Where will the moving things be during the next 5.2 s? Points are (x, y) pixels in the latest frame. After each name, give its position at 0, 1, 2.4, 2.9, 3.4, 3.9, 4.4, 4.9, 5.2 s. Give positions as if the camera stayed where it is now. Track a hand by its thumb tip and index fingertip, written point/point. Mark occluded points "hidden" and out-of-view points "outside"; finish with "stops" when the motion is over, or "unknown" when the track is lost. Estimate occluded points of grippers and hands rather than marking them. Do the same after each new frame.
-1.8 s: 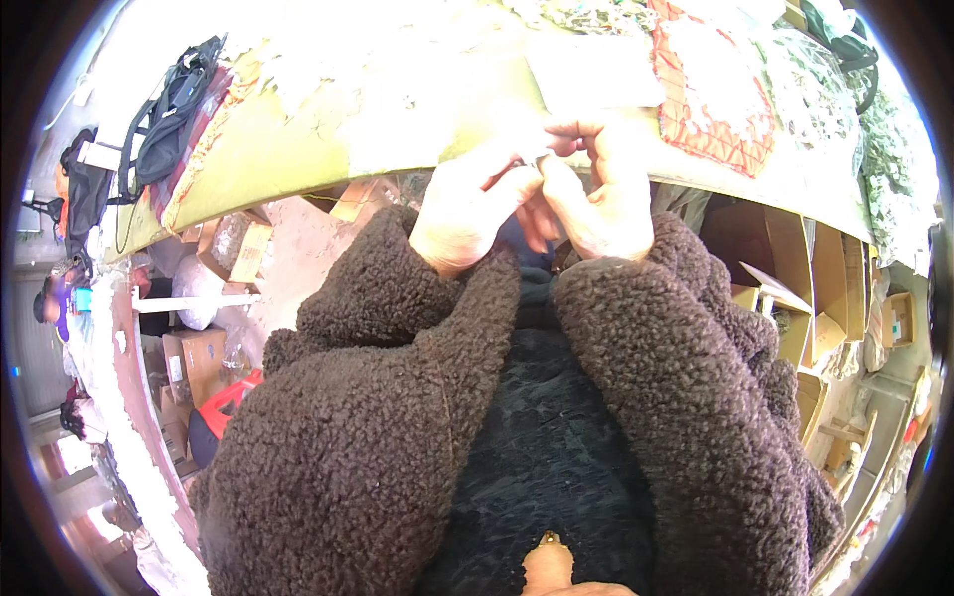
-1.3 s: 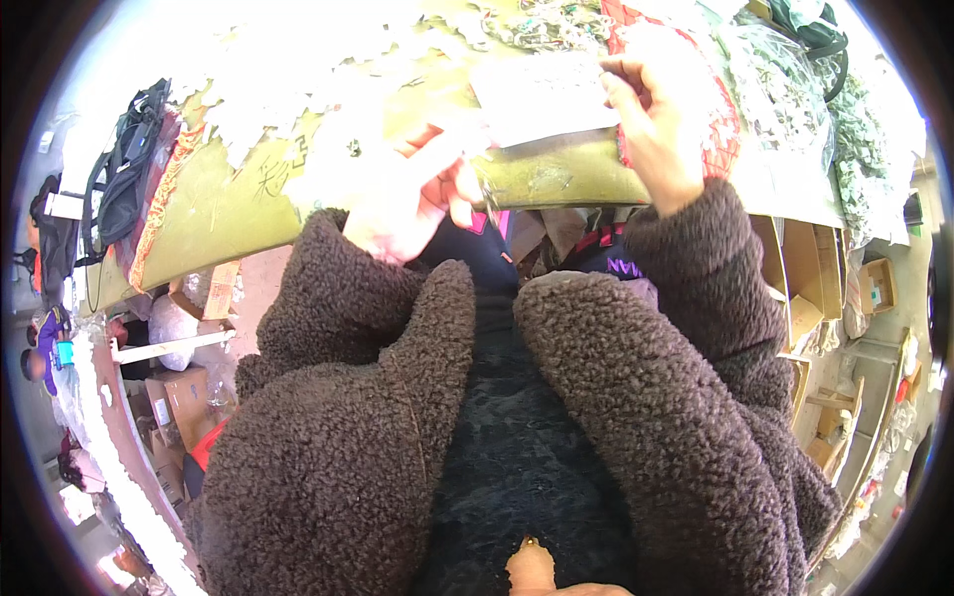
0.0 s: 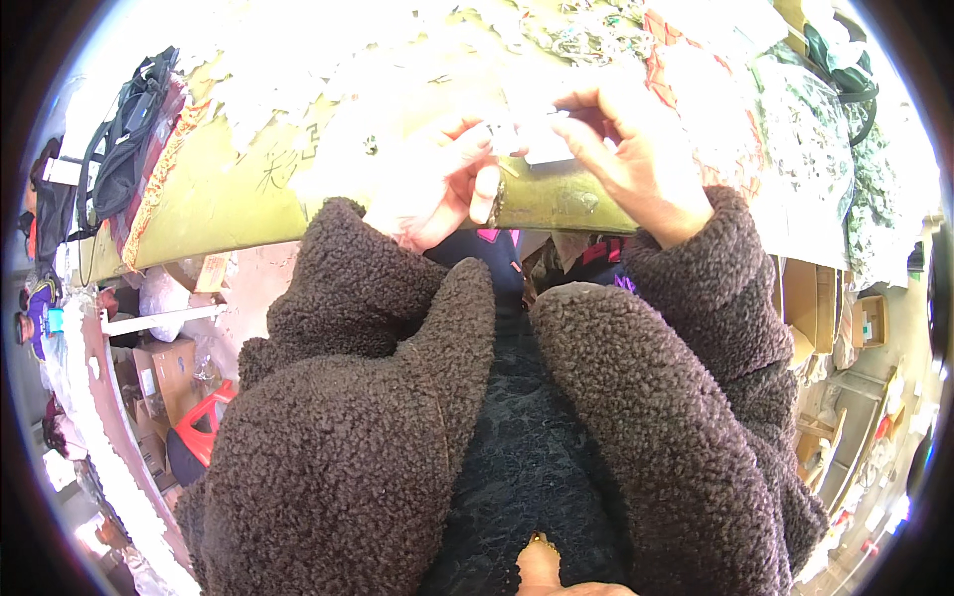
small bundled cord with pendant: (499, 161) (498, 168) (509, 151) (505, 146) (523, 153) (521, 160) (507, 153) (503, 150) (515, 170)
left hand: (481, 134)/(504, 128) (485, 132)/(505, 135) (489, 127)/(513, 122) (483, 113)/(509, 109) (499, 125)/(521, 122) (502, 140)/(520, 128) (490, 136)/(522, 122) (482, 137)/(519, 123) (493, 148)/(526, 144)
right hand: (565, 136)/(565, 109) (525, 173)/(515, 139) (517, 137)/(510, 120) (510, 144)/(501, 119) (525, 125)/(522, 115) (526, 142)/(534, 127) (507, 128)/(495, 136) (515, 128)/(506, 104) (512, 131)/(504, 107)

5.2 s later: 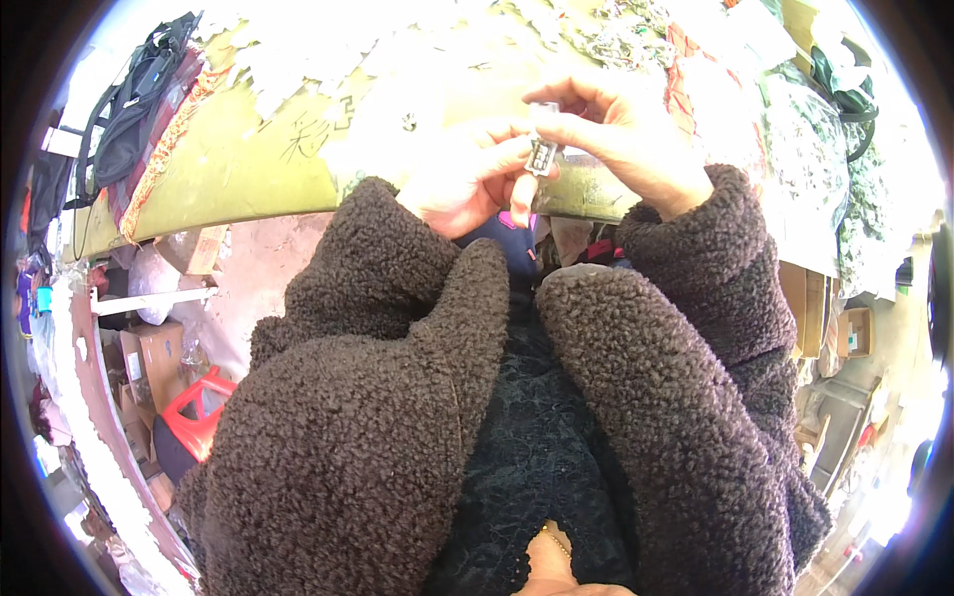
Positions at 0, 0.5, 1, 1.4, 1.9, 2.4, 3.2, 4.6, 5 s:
small bundled cord with pendant: (541, 156) (529, 161) (542, 156) (528, 172) (539, 196) (578, 182) (574, 209) (568, 224) (564, 221)
left hand: (523, 134)/(552, 133) (514, 136)/(533, 146) (541, 167)/(549, 143) (526, 178)/(531, 157) (537, 180)/(557, 174) (552, 181)/(566, 182) (565, 188)/(574, 201) (560, 203)/(569, 212) (556, 200)/(569, 207)
right hand: (543, 119)/(533, 97) (537, 164)/(531, 136) (573, 158)/(536, 159) (540, 185)/(526, 178) (552, 202)/(548, 185) (672, 153)/(674, 148) (596, 209)/(597, 208) (592, 231)/(592, 225) (586, 223)/(585, 203)

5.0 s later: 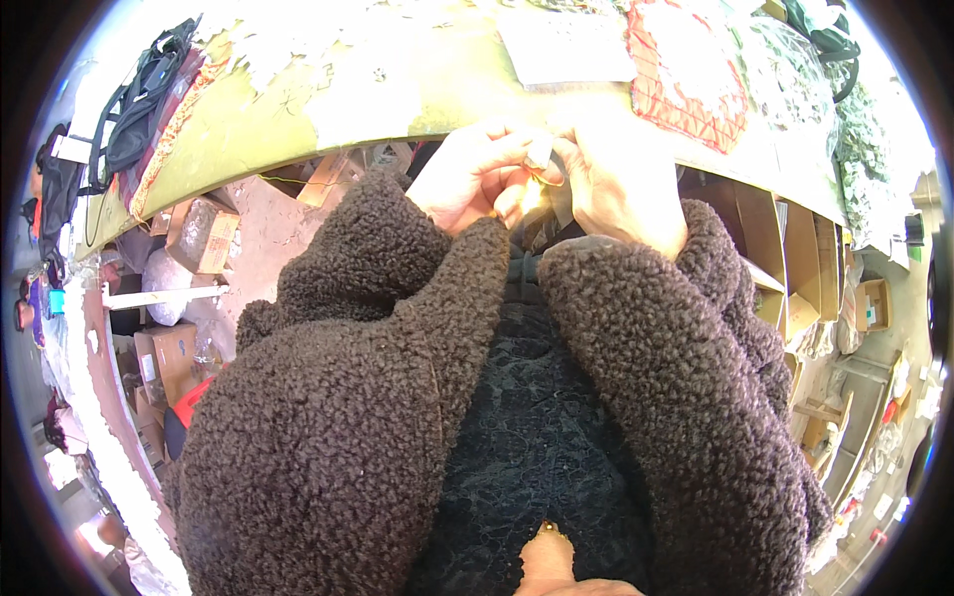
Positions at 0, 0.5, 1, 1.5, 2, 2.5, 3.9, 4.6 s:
small green bead: (379, 72) (379, 72) (379, 72) (379, 72) (379, 72) (308, 208) hidden (520, 37)
left hand: (527, 134)/(545, 145) (534, 144)/(543, 156) (529, 135)/(543, 144) (525, 135)/(536, 141) (377, 71)/(368, 61) (312, 223)/(303, 206) (459, 88)/(455, 81) (501, 41)/(517, 42)
right hand: (559, 153)/(557, 135) (558, 167)/(564, 164) (560, 153)/(559, 145) (541, 168)/(534, 136) (790, 61)/(800, 44) outside outside (556, 59)/(545, 44)

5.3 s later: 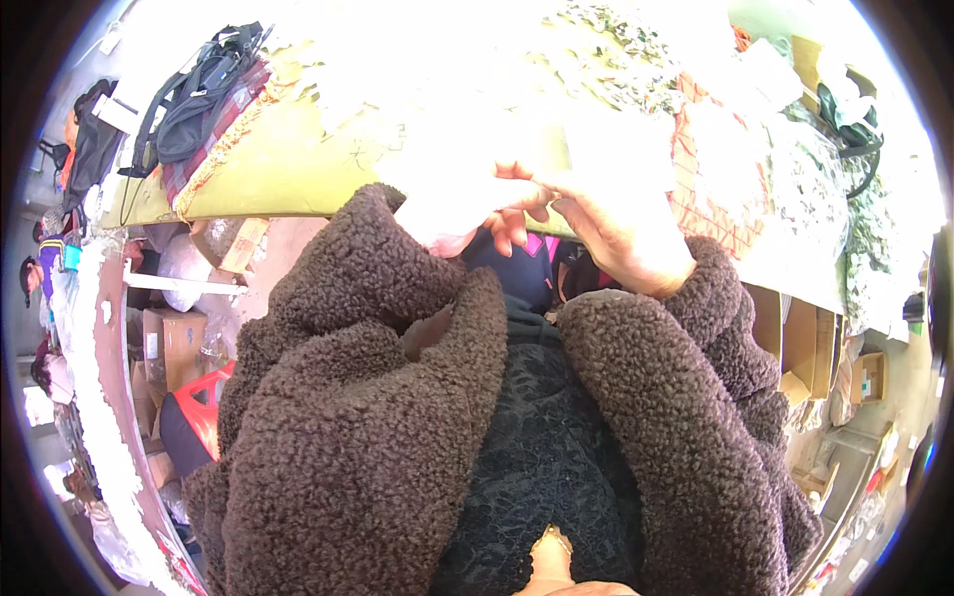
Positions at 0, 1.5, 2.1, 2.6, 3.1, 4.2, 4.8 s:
small bundled cord with pendant: hidden (626, 143) (613, 141) (607, 144) (608, 145) (588, 130) (590, 133)
left hand: (543, 184)/(544, 190) (612, 131)/(615, 128) (610, 141)/(607, 128) (602, 118)/(610, 130) (603, 120)/(610, 130) (578, 108)/(600, 106) (582, 107)/(603, 107)
right hand: (561, 210)/(543, 185) (637, 144)/(627, 133) (621, 147)/(612, 125) (614, 151)/(615, 145) (616, 141)/(613, 141) (664, 165)/(666, 155) (656, 161)/(657, 148)

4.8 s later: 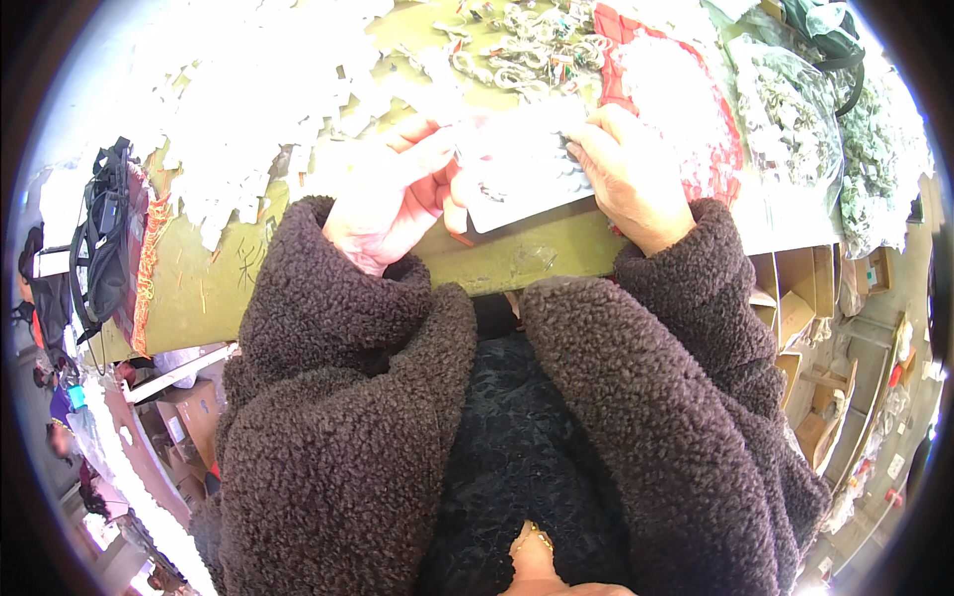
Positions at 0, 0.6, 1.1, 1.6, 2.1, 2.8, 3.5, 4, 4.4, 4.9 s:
small bundled cord with pendant: (468, 164) (468, 165) (467, 169) (473, 180) (486, 169) (492, 170) (471, 159) (478, 161) (493, 174) (482, 169)
left hand: (444, 135)/(480, 114) (444, 134)/(479, 114) (442, 137)/(471, 115) (450, 139)/(478, 127) (471, 143)/(498, 139) (471, 146)/(500, 138) (448, 135)/(472, 115) (454, 136)/(479, 124) (476, 151)/(503, 145) (463, 147)/(492, 138)
right hand: (580, 147)/(576, 132) (579, 164)/(570, 143) (579, 162)/(576, 142) (577, 180)/(572, 164) (507, 165)/(492, 135) (511, 157)/(507, 142) (547, 125)/(545, 111) (538, 150)/(532, 134) (510, 156)/(514, 140) (490, 170)/(480, 141)

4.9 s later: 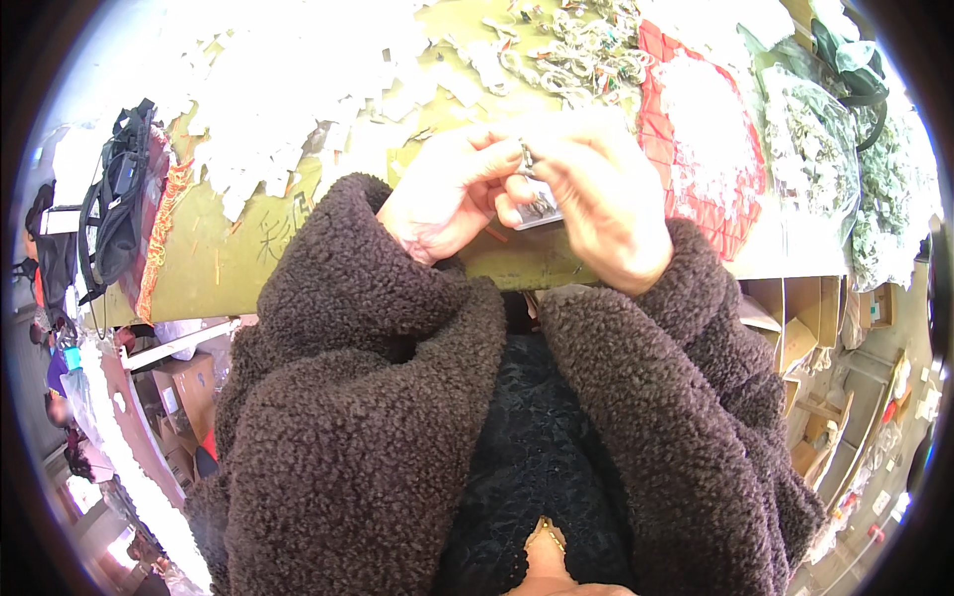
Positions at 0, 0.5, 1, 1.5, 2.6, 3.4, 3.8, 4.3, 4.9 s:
small bundled cord with pendant: (529, 167) (546, 195) (528, 168) (533, 183) (531, 170) (526, 156) (534, 161) (542, 169) (554, 194)
left hand: (511, 143)/(539, 138) (535, 180)/(555, 174) (526, 145)/(547, 139) (524, 171)/(534, 140) (521, 160)/(545, 150) (488, 137)/(518, 141) (494, 146)/(525, 144) (506, 160)/(537, 149) (547, 162)/(575, 165)
right hand: (540, 169)/(535, 140) (565, 167)/(554, 149) (553, 172)/(539, 146) (555, 183)/(553, 159) (560, 200)/(560, 170) (703, 208)/(707, 200) (703, 208)/(705, 198) (717, 217)/(712, 199) (587, 190)/(575, 144)

